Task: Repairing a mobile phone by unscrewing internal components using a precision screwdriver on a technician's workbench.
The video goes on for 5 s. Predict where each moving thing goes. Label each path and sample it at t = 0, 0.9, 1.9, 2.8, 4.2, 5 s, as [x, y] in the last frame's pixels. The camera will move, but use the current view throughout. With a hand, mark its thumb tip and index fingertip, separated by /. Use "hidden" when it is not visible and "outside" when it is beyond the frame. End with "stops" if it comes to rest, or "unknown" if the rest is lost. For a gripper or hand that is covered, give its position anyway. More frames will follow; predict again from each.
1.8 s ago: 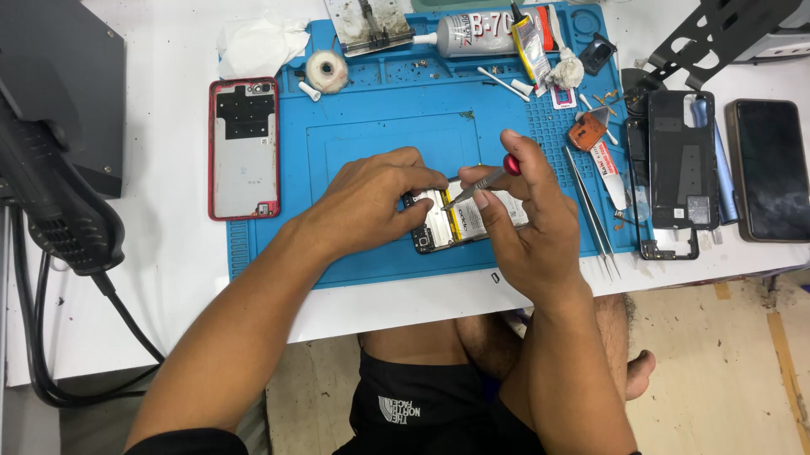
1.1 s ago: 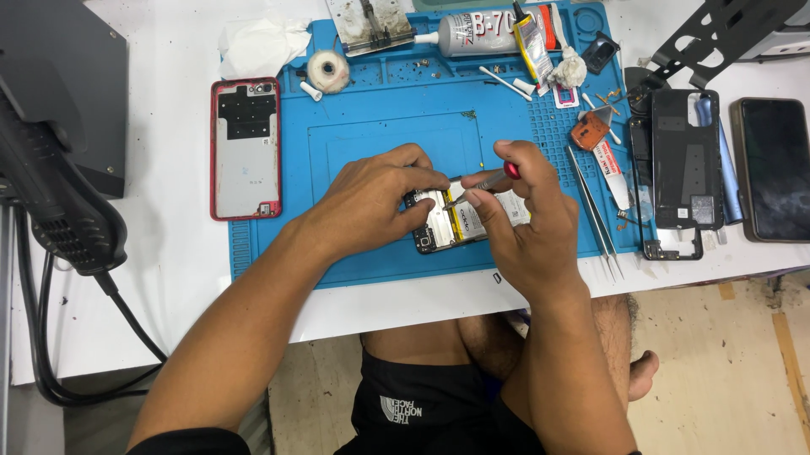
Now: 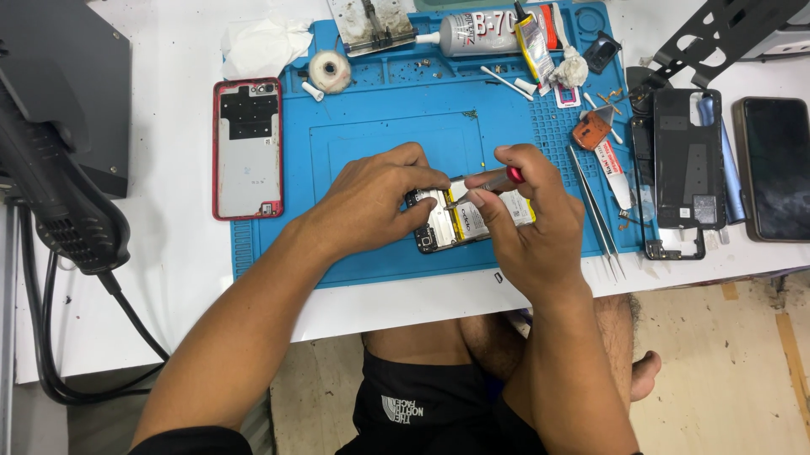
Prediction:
silver precision screwdriver with red cap: [483, 188] [481, 187] [484, 189] [490, 188] [491, 179] [509, 173]
left hand: [428, 204]/[452, 184] [431, 202]/[450, 188] [433, 204]/[451, 185] [434, 204]/[452, 185] [444, 211]/[458, 200] [440, 192]/[445, 201]
right hand: [475, 190]/[500, 157] [472, 198]/[497, 147] [491, 191]/[501, 149] [484, 185]/[508, 157] [478, 186]/[508, 137] [501, 181]/[546, 127]

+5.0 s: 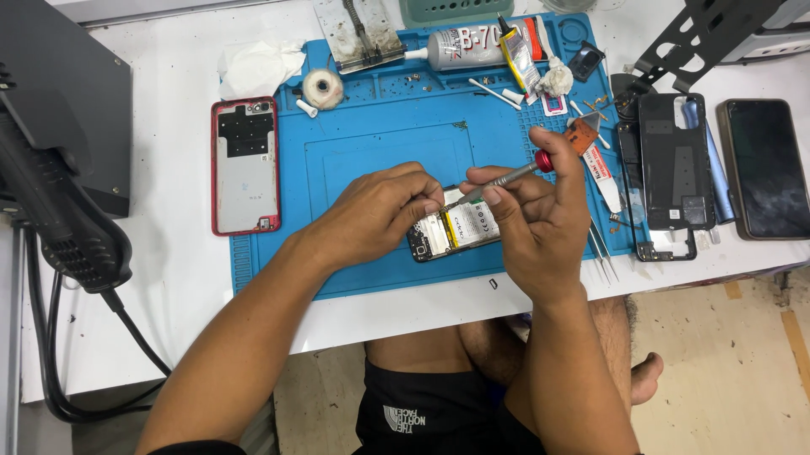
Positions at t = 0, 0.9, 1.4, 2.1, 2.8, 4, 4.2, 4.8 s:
silver precision screwdriver with red cap: [496, 183] [512, 177] [508, 179] [518, 178] [525, 178] [487, 182] [472, 184] [461, 187]
left hand: [431, 202]/[437, 212] [436, 196]/[445, 203] [437, 195]/[444, 200] [439, 195]/[441, 203] [436, 189]/[446, 206] [415, 176]/[425, 171] [413, 195]/[420, 194] [409, 199]/[411, 198]
right hand: [489, 191]/[529, 138] [507, 181]/[559, 134] [504, 183]/[554, 141] [516, 177]/[571, 139] [521, 179]/[582, 140] [482, 190]/[516, 152] [471, 190]/[496, 154] [460, 193]/[482, 156]

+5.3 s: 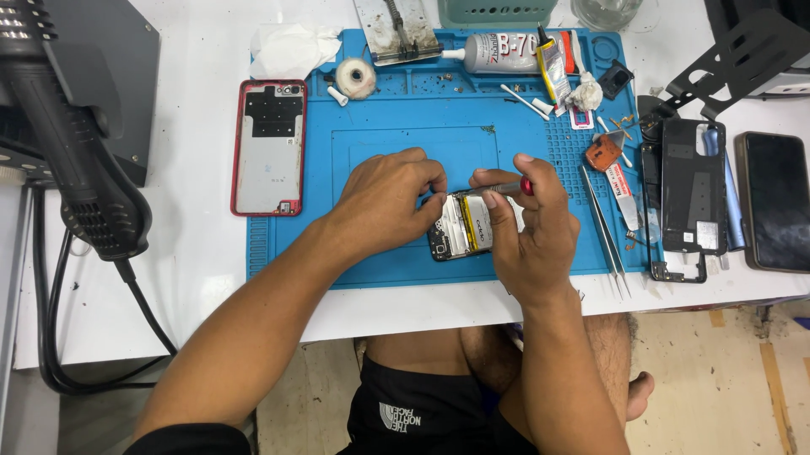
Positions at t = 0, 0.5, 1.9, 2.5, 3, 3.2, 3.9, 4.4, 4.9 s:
silver precision screwdriver with red cap: [490, 190] [478, 179] [484, 161] [493, 166] [493, 167] [492, 166] [495, 168] [490, 169] [488, 170]
right hand: [491, 195]/[518, 159] [471, 179]/[489, 141] [475, 167]/[494, 116] [476, 170]/[508, 130] [475, 174]/[505, 129] [486, 174]/[504, 121] [479, 174]/[507, 134] [476, 176]/[501, 133] [480, 177]/[501, 127]

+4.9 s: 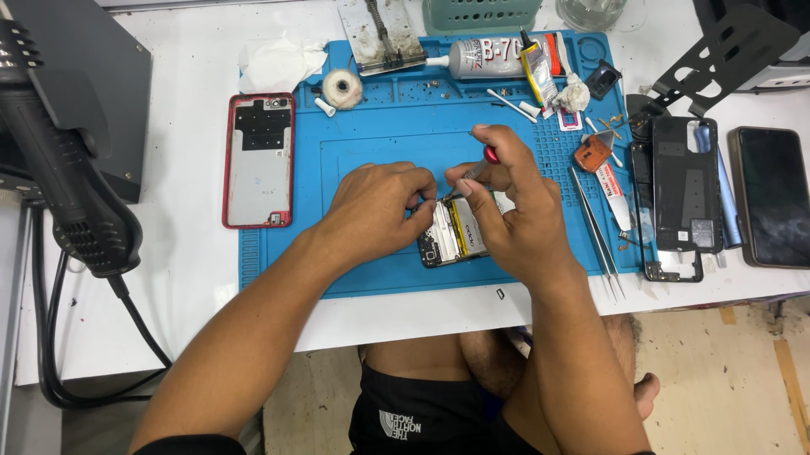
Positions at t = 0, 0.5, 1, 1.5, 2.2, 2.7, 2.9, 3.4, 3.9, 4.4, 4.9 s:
silver precision screwdriver with red cap: [471, 176] [474, 178] [477, 178] [485, 175] [510, 167] [511, 165] [519, 163] [522, 162] [517, 163] stops
left hand: [426, 204]/[430, 203] [428, 206]/[429, 205] [428, 205]/[429, 204] [435, 201]/[439, 192] [444, 194]/[449, 191] [442, 186]/[439, 186] [438, 180]/[443, 175] [440, 180]/[448, 180] [442, 184]/[446, 181] [441, 187]/[445, 184] [440, 178]/[448, 180]
right hand: [464, 183]/[481, 133] [460, 184]/[482, 148] [458, 183]/[487, 147] [473, 175]/[506, 132] [492, 165]/[544, 122] [496, 163]/[548, 120] [505, 158]/[563, 119] [510, 155]/[570, 118] [504, 160]/[560, 121] [498, 163]/[554, 121] [498, 165]/[553, 121]

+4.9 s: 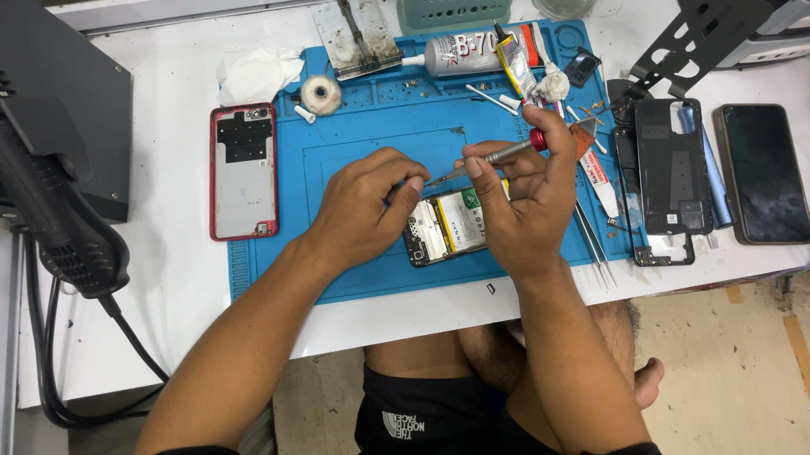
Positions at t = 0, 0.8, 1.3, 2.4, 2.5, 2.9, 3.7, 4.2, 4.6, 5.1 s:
silver precision screwdriver with red cap: [486, 161] [452, 176] [437, 184] stops
left hand: [419, 178]/[428, 179] [399, 164]/[404, 154] [392, 163]/[405, 155] [392, 158]/[406, 155] [392, 158]/[406, 155] [391, 158]/[408, 157] [392, 161]/[409, 156] [395, 161]/[409, 157] [391, 159]/[407, 156] [397, 163]/[406, 159]
right hand: [473, 161]/[523, 114] [434, 185]/[465, 136] [430, 188]/[445, 141] [432, 187]/[440, 132] [425, 188]/[436, 141] [438, 187]/[441, 129] [432, 192]/[429, 141] [425, 194]/[427, 143] [418, 197]/[431, 152] [426, 196]/[421, 159]

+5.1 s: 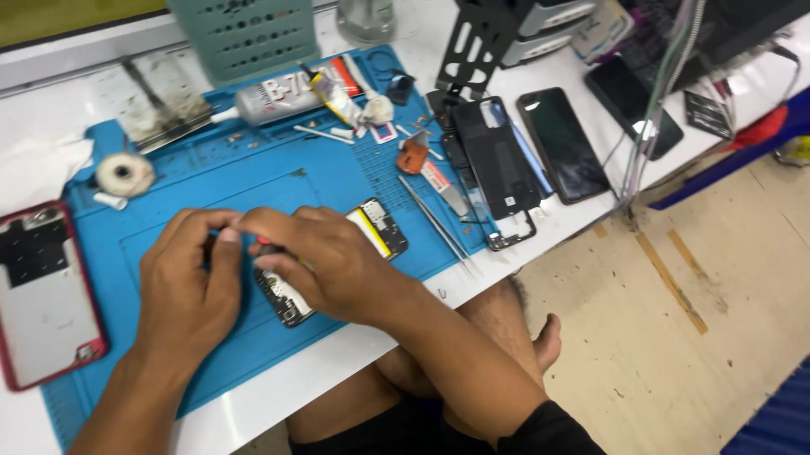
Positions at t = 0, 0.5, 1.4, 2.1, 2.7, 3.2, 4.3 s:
left hand: [227, 231]/[240, 222] [226, 230]/[236, 228] [230, 229]/[248, 222] [237, 229]/[242, 242] [239, 236]/[241, 244] [240, 242]/[242, 249] [252, 234]/[259, 224]
right hand: [260, 260]/[242, 224] [276, 255]/[244, 218] [268, 263]/[239, 223] [267, 258]/[250, 219] [271, 255]/[243, 212] [268, 256]/[252, 218] [256, 258]/[239, 230]

